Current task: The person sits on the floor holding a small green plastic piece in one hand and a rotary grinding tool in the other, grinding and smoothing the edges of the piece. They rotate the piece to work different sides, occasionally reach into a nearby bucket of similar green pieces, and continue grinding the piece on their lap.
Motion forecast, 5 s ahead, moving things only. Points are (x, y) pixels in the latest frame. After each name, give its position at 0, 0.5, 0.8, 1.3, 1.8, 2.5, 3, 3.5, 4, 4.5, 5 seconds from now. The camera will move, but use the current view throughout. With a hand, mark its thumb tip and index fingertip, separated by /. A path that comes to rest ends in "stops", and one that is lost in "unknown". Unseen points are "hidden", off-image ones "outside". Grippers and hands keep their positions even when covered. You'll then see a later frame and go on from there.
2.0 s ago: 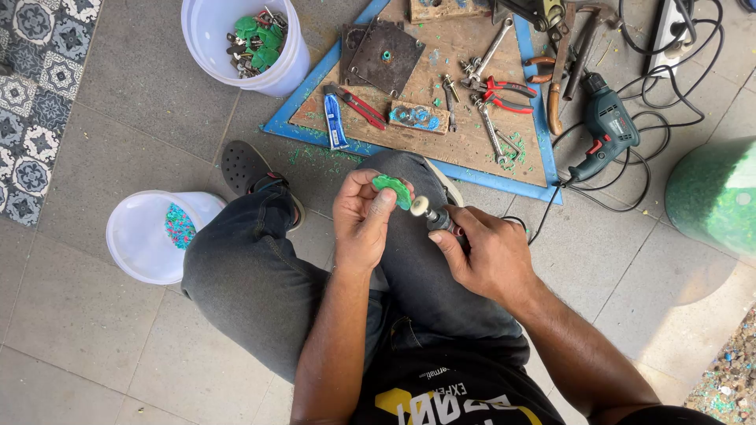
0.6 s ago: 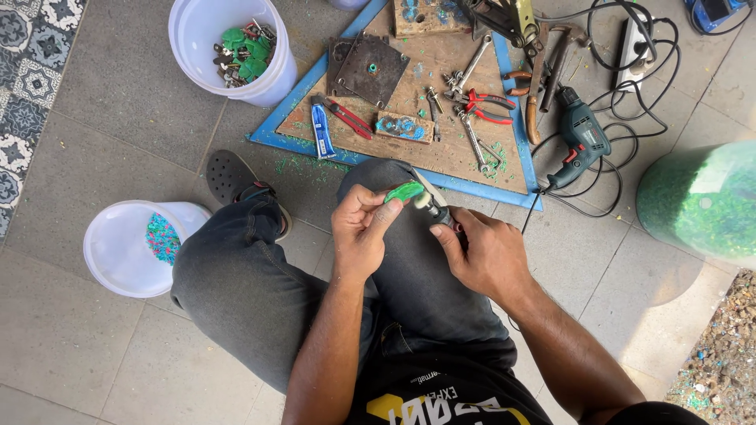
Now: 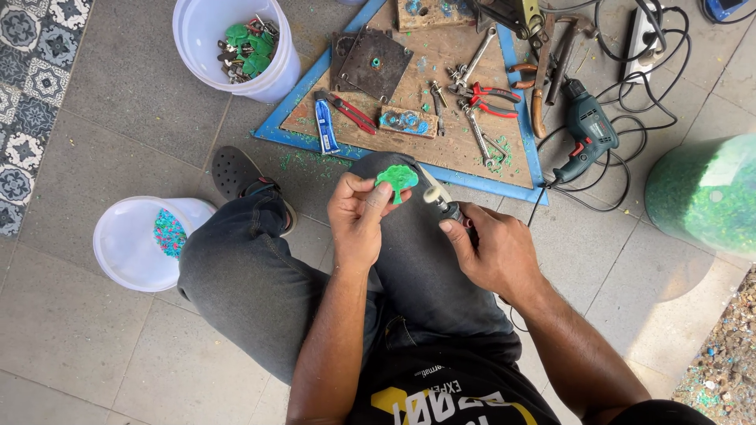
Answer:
small green plastic piece: (397, 179) (406, 180) (406, 182) (406, 180) (403, 182) (358, 190) (370, 180) (396, 195) (400, 189) (415, 190) (418, 187)
red rotary grinding tool: (468, 228) (457, 222) (455, 220) (455, 213) (457, 211) (488, 229) (475, 234) (459, 228) (466, 222) (453, 224) (467, 217)
left hand: (383, 187)/(376, 186) (391, 190)/(386, 192) (391, 191)/(385, 193) (398, 194)/(393, 193) (393, 193)/(386, 193) (347, 176)/(378, 164) (361, 180)/(378, 173) (406, 202)/(408, 190) (407, 199)/(409, 186) (416, 204)/(417, 197) (416, 205)/(419, 208)
right hand: (443, 225)/(456, 217) (432, 222)/(448, 209) (430, 221)/(446, 207) (430, 214)/(446, 201) (433, 213)/(453, 205) (463, 222)/(479, 228) (448, 233)/(467, 239) (433, 229)/(448, 220) (441, 225)/(460, 220) (427, 231)/(449, 222) (446, 226)/(470, 217)

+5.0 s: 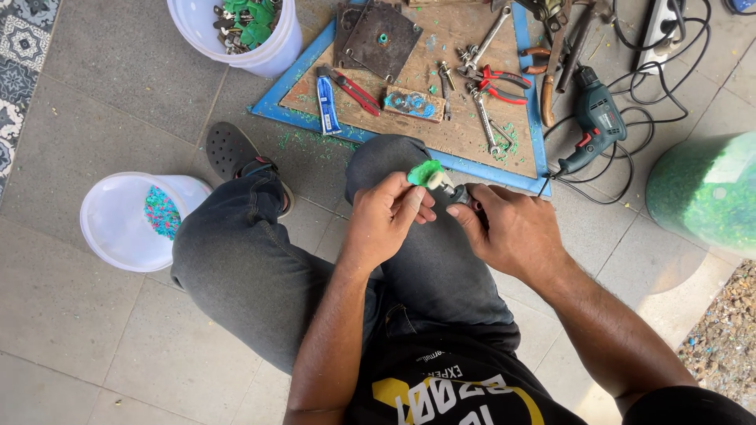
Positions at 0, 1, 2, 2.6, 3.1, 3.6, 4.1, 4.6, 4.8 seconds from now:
red rotary grinding tool: (474, 204) (482, 209) (482, 260) (487, 268) (475, 267) (468, 201) stops
left hand: (421, 191)/(424, 194) (425, 190)/(430, 184) (415, 178)/(421, 158) (414, 175)/(420, 154) (413, 180)/(427, 166) (421, 186)/(428, 184) (429, 190)/(434, 176) stops
right hand: (451, 213)/(475, 205) (456, 206)/(475, 210) (446, 196)/(444, 210) (440, 195)/(430, 225) (432, 205)/(428, 223) (448, 210)/(469, 209) (446, 215)/(466, 206) stops

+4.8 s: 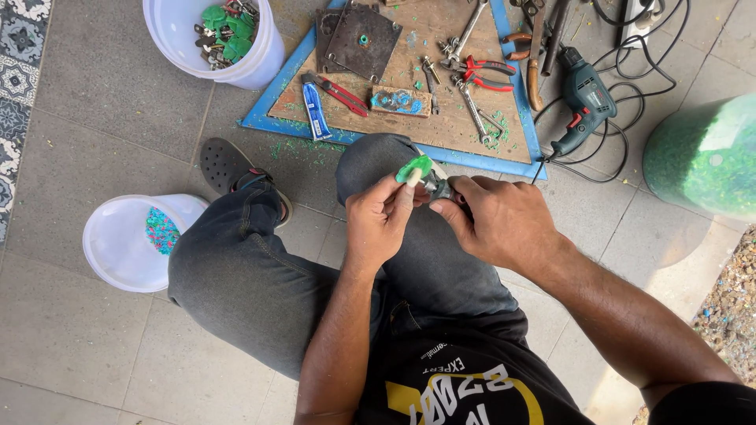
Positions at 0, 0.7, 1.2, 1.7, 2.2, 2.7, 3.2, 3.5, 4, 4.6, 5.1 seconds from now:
small green plastic piece: (415, 168) (410, 167) (402, 167) (397, 163) (396, 164) (403, 166) (413, 174) (417, 175) stops
red rotary grinding tool: (457, 198) (456, 191) (462, 190) (461, 192) (460, 191) (478, 193) (480, 198) (483, 195) (482, 207) (480, 194) (494, 192)
left hand: (413, 185)/(418, 171) (407, 185)/(414, 172) (402, 183)/(411, 174) (396, 180)/(406, 170) (396, 181)/(405, 171) (399, 183)/(411, 178) (406, 189)/(416, 187) (413, 190)/(419, 187) (411, 190)/(419, 188) (415, 192)/(420, 196) (414, 192)/(422, 187)
right hand: (436, 211)/(456, 194) (433, 203)/(458, 186) (442, 202)/(464, 186) (439, 203)/(464, 192) (437, 201)/(460, 190) (453, 206)/(473, 184) (458, 210)/(474, 188) (458, 208)/(478, 185) (459, 221)/(474, 196) (453, 206)/(474, 185) (467, 200)/(488, 181)

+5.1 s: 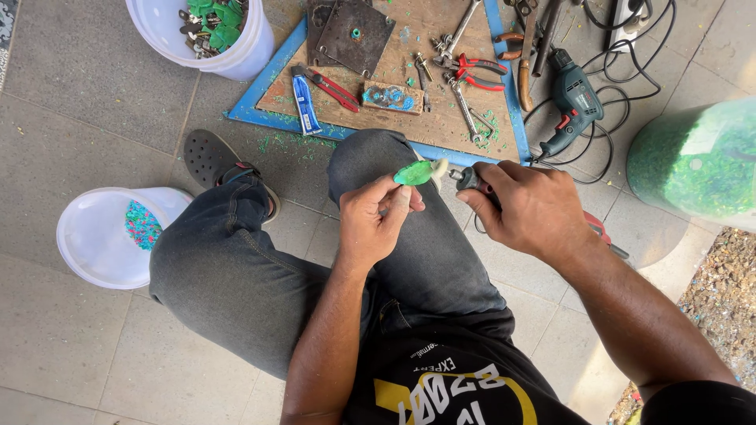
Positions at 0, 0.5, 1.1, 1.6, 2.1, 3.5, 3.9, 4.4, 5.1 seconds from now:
small green plastic piece: (413, 174) (414, 174) (414, 172) (416, 172) (414, 170) (407, 159) (404, 159) (397, 158) (399, 164)
red rotary grinding tool: (489, 189) (483, 190) (462, 199) (460, 202) (458, 200) (453, 193) (449, 197) (477, 196) (455, 194)
left hand: (409, 188)/(416, 183) (407, 189)/(416, 179) (412, 184)/(417, 173) (412, 187)/(417, 174) (407, 186)/(413, 173) (405, 180)/(410, 159) (405, 180)/(411, 158) (395, 179)/(404, 167) (397, 180)/(407, 173)
right hand: (461, 197)/(483, 178) (456, 199)/(478, 180) (436, 212)/(455, 189) (435, 216)/(457, 194) (432, 213)/(454, 191) (427, 201)/(448, 190) (425, 205)/(448, 192) (451, 199)/(472, 194) (429, 204)/(450, 189)

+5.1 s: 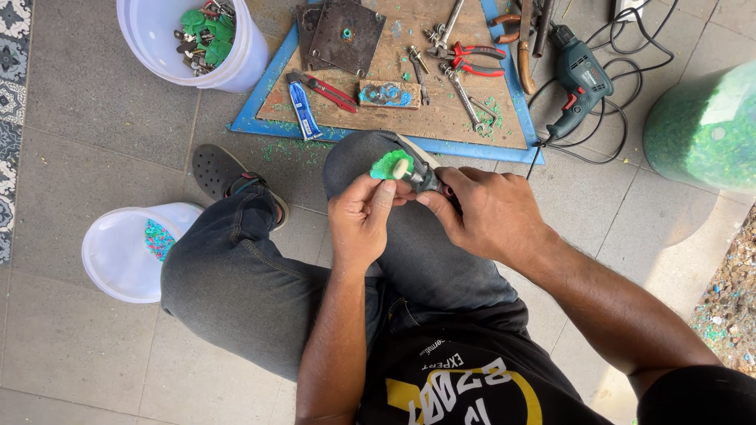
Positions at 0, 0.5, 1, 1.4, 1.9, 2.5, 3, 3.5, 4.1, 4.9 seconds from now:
small green plastic piece: (390, 165) (407, 173) (428, 219) (311, 243) (300, 264) (302, 269) (301, 278) (284, 283) (285, 290) (288, 281)
red rotary grinding tool: (448, 191) (524, 206) (476, 225) (432, 243) (370, 261) (359, 250) (365, 261) (373, 252) (354, 250) (347, 258)
left hand: (388, 182)/(399, 174) (404, 182)/(408, 180) (430, 228)/(426, 224) (316, 252)/(310, 243) (306, 273)/(302, 257) (314, 273)/(294, 261) (316, 278)/(296, 268) (292, 288)/(277, 282) (301, 296)/(287, 292) (304, 287)/(296, 291)
right hand: (422, 204)/(443, 187) (496, 195)/(517, 204) (560, 260)/(561, 253) (414, 235)/(427, 238) (345, 276)/(357, 253) (334, 268)/(346, 241) (345, 284)/(342, 248) (355, 272)/(349, 237) (334, 265)/(323, 233) (325, 269)/(315, 238)

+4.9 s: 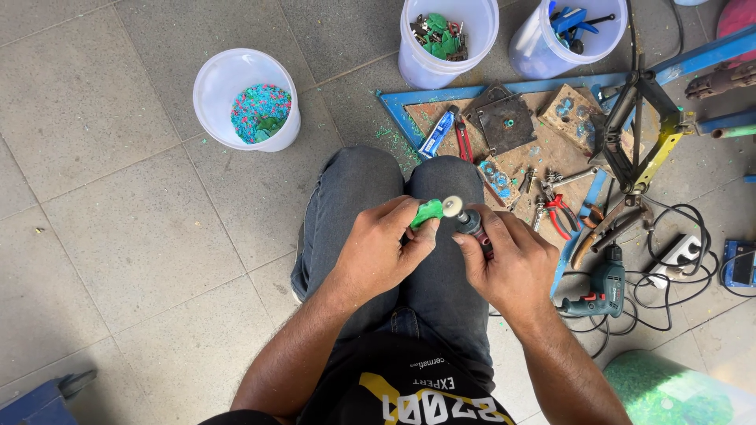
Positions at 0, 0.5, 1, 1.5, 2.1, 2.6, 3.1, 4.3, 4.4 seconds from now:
small green plastic piece: (428, 211) (437, 215) (439, 219) (441, 222) (437, 220) (431, 226) (427, 215) (386, 199) (390, 199)
red rotary grinding tool: (482, 238) (499, 243) (486, 246) (493, 238) (486, 250) (490, 251) (490, 253) (480, 255) (477, 253)
left hand: (436, 226)/(422, 223) (434, 228)/(428, 213) (431, 232)/(434, 210) (438, 233)/(437, 218) (433, 232)/(444, 203) (419, 228)/(441, 199) (413, 225)/(432, 197) (407, 206)/(400, 195) (404, 204)/(401, 192)
right hand: (455, 231)/(475, 206) (474, 233)/(497, 206) (457, 241)/(479, 213) (462, 234)/(484, 206) (458, 248)/(477, 221) (462, 249)/(480, 226) (463, 251)/(478, 226) (456, 253)/(466, 229) (455, 252)/(467, 229)

